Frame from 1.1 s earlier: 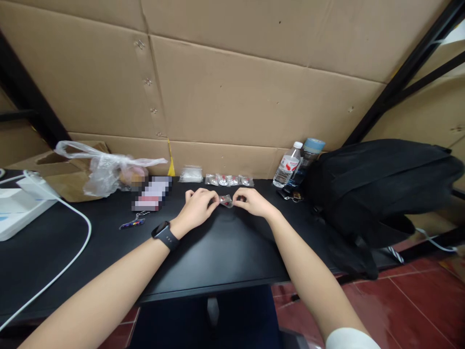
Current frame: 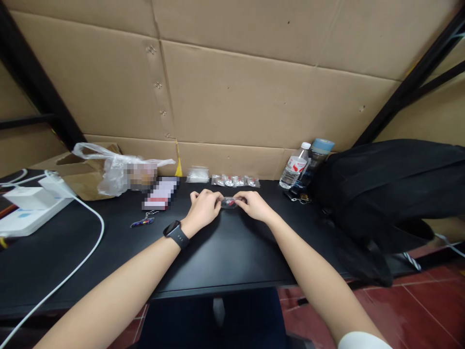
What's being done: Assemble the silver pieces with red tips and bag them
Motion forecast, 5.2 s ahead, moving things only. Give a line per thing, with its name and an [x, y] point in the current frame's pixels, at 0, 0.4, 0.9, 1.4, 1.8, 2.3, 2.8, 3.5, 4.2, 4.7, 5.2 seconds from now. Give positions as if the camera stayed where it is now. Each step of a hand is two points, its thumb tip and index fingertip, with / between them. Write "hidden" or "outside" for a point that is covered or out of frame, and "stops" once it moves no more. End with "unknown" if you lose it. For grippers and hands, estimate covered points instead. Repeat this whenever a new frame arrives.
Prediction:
small clear bag of silver pieces: [228, 203] [228, 202] [245, 176] [253, 179] stops
silver metal disc: hidden hidden [258, 204] [258, 204] [257, 204] [256, 197] [227, 199] [226, 198] [231, 209] [234, 214] [234, 214]
small red tip: hidden hidden hidden hidden hidden [223, 202] [223, 198] [223, 199] [233, 207] stops
left hand: [219, 202]/[223, 203] [219, 202]/[222, 201] [199, 191]/[203, 191] [206, 204]/[208, 205] [209, 198]/[209, 201] [221, 204]/[223, 203] [222, 200]/[221, 196] [222, 200]/[221, 197] [218, 215]/[226, 193] [208, 204]/[208, 206] [218, 198]/[218, 200]
right hand: [236, 202]/[232, 202] [234, 202]/[234, 196] [251, 177]/[251, 174] [254, 178]/[256, 174] [260, 213]/[254, 200] [257, 205]/[253, 192] [226, 212]/[228, 195] [231, 202]/[231, 203] [236, 205]/[236, 208] [257, 211]/[249, 199] [262, 211]/[255, 203]

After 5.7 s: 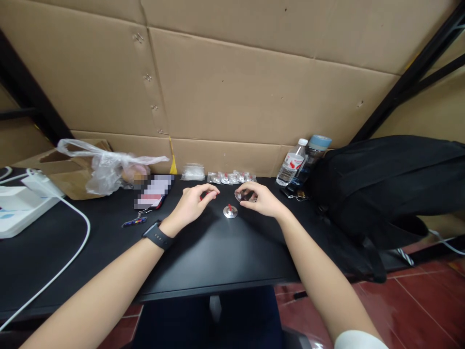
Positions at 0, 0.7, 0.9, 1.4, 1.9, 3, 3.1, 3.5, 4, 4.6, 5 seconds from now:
silver metal disc: [230, 212] [230, 212] [230, 212] [230, 212] [230, 212] [228, 205] [229, 198] [225, 198] [226, 199] [237, 192] [239, 192]
silver metal disc: [240, 195] [223, 194] [223, 193] [225, 195] [225, 201] [221, 200] [222, 198] [223, 198] [224, 199] [235, 192] [236, 192]
small red tip: [230, 208] hidden hidden hidden hidden [232, 202] [233, 198] [232, 198] [231, 199] [242, 192] [242, 192]
small red tip: [217, 193] [216, 194] [216, 194] [217, 194] hidden [216, 199] [217, 197] [217, 197] [222, 196] [229, 195] [229, 195]
left hand: [216, 192]/[218, 194] [219, 195]/[221, 195] [219, 194]/[220, 195] [221, 196]/[223, 195] [222, 196]/[225, 191] [217, 200]/[218, 201] [218, 199]/[218, 199] [221, 198]/[221, 198] [222, 201]/[222, 202] [187, 176]/[188, 179] [187, 178]/[188, 180]
right hand: [242, 204]/[237, 195] [223, 204]/[226, 189] [223, 206]/[226, 193] [227, 200]/[226, 200] [227, 203]/[227, 204] [232, 204]/[232, 205] [232, 197]/[232, 199] [226, 197]/[227, 197] [225, 204]/[225, 192] [234, 201]/[234, 188] [234, 201]/[234, 187]

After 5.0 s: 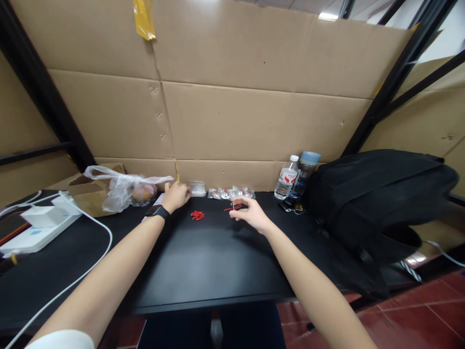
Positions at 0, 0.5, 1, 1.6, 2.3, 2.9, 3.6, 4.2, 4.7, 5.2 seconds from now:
small clear zip bag: hidden [221, 206] [223, 218] [223, 216] [226, 220] [228, 221] [223, 217] stops
silver metal disc: [235, 207] [242, 200] [240, 212] hidden hidden hidden hidden hidden hidden hidden
silver metal disc: [232, 207] [240, 200] [238, 213] hidden hidden hidden hidden hidden hidden hidden
small red tip: [227, 209] [235, 203] hidden hidden hidden hidden hidden hidden hidden hidden
left hand: [189, 195]/[190, 197] [211, 212]/[213, 213] [222, 234]/[227, 230] [221, 247]/[231, 234] [224, 245]/[232, 235] [213, 224]/[225, 217] [216, 218]/[217, 208] [212, 216]/[218, 217] [213, 216]/[220, 213] [211, 214]/[220, 213]
right hand: [231, 215]/[231, 202] [238, 207]/[240, 196] [237, 223]/[236, 211] [232, 233]/[236, 225] [229, 220]/[228, 211] [242, 219]/[234, 210] [232, 220]/[229, 209] [231, 220]/[227, 219] [226, 221]/[228, 224] [231, 220]/[230, 220]

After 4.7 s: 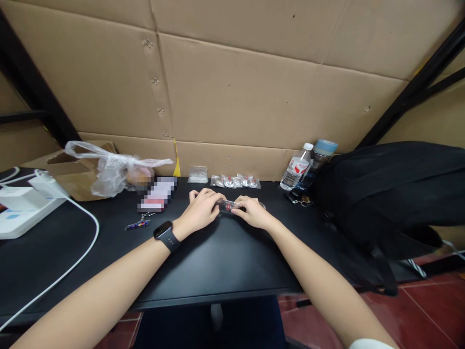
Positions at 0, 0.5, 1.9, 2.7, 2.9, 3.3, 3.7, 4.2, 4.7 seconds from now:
small clear zip bag: [228, 207] [227, 207] [235, 184] [226, 190] stops
silver metal disc: hidden hidden [259, 208] [259, 208] [258, 207] [258, 206] [250, 198] [226, 197] [225, 196]
small red tip: hidden hidden hidden hidden [209, 210] [212, 211] [220, 201] [223, 198] hidden
left hand: [218, 205]/[225, 203] [215, 203]/[225, 201] [202, 193]/[206, 191] [205, 208]/[203, 210] [207, 209]/[207, 210] [210, 206]/[208, 210] [218, 201]/[218, 202] [220, 197]/[221, 198] [222, 200]/[224, 199]
right hand: [232, 211]/[233, 213] [236, 210]/[235, 209] [238, 186]/[240, 187] [245, 202]/[240, 192] [263, 216]/[254, 202] [264, 212]/[253, 205] [254, 205]/[247, 194] [228, 208]/[228, 191] [225, 211]/[229, 199]

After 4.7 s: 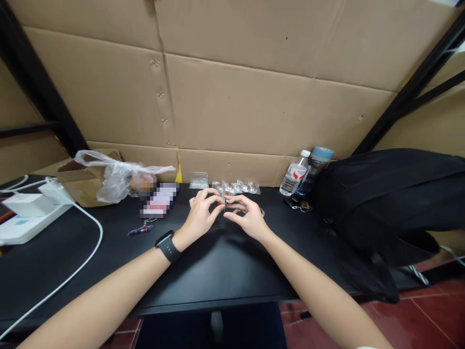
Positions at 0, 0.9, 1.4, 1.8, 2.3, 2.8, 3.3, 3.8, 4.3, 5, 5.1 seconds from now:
silver metal disc: [225, 202] [227, 208] [229, 225] stops
silver metal disc: hidden hidden hidden [257, 210] [257, 210] [240, 203] [226, 202] [225, 204] stops
left hand: [222, 205]/[224, 205] [224, 208]/[227, 206] [203, 203]/[207, 204] [200, 206]/[201, 206] [202, 212]/[201, 215] [217, 206]/[215, 206] [223, 204]/[223, 207] [220, 206]/[222, 206] stops
right hand: [225, 216]/[229, 204] [229, 211]/[230, 213] [232, 222]/[234, 223] [256, 222]/[250, 207] [258, 218]/[253, 210] [242, 213]/[238, 197] [226, 215]/[228, 198] [224, 216]/[227, 201] [223, 216]/[227, 205] [227, 211]/[228, 211] [227, 211]/[228, 212]

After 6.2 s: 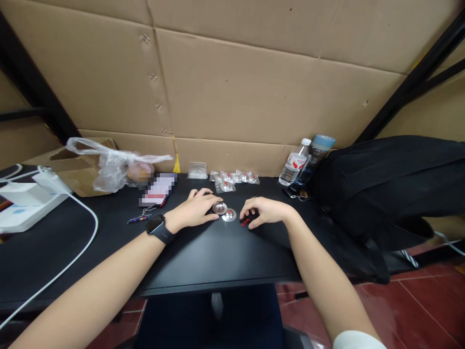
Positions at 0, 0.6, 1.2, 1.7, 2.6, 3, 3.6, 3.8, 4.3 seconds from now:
silver metal disc: [219, 207] [223, 202] [225, 200] [231, 198] [229, 196] [224, 202] [216, 208] stops
small red tip: [245, 222] [232, 201] [227, 201] [233, 197] [227, 196] [223, 199] [218, 203] stops
left hand: [218, 215]/[224, 204] [223, 210]/[226, 188] [226, 209]/[224, 186] [231, 206]/[230, 194] [228, 197]/[227, 196] [220, 196]/[221, 198] [200, 189]/[207, 186] [195, 185]/[201, 182] [193, 188]/[201, 185]
right hand: [251, 229]/[242, 221] [234, 202]/[233, 203] [228, 202]/[227, 202] [232, 201]/[230, 200] [230, 199]/[231, 198] [238, 198]/[236, 194] [232, 213]/[230, 214] stops

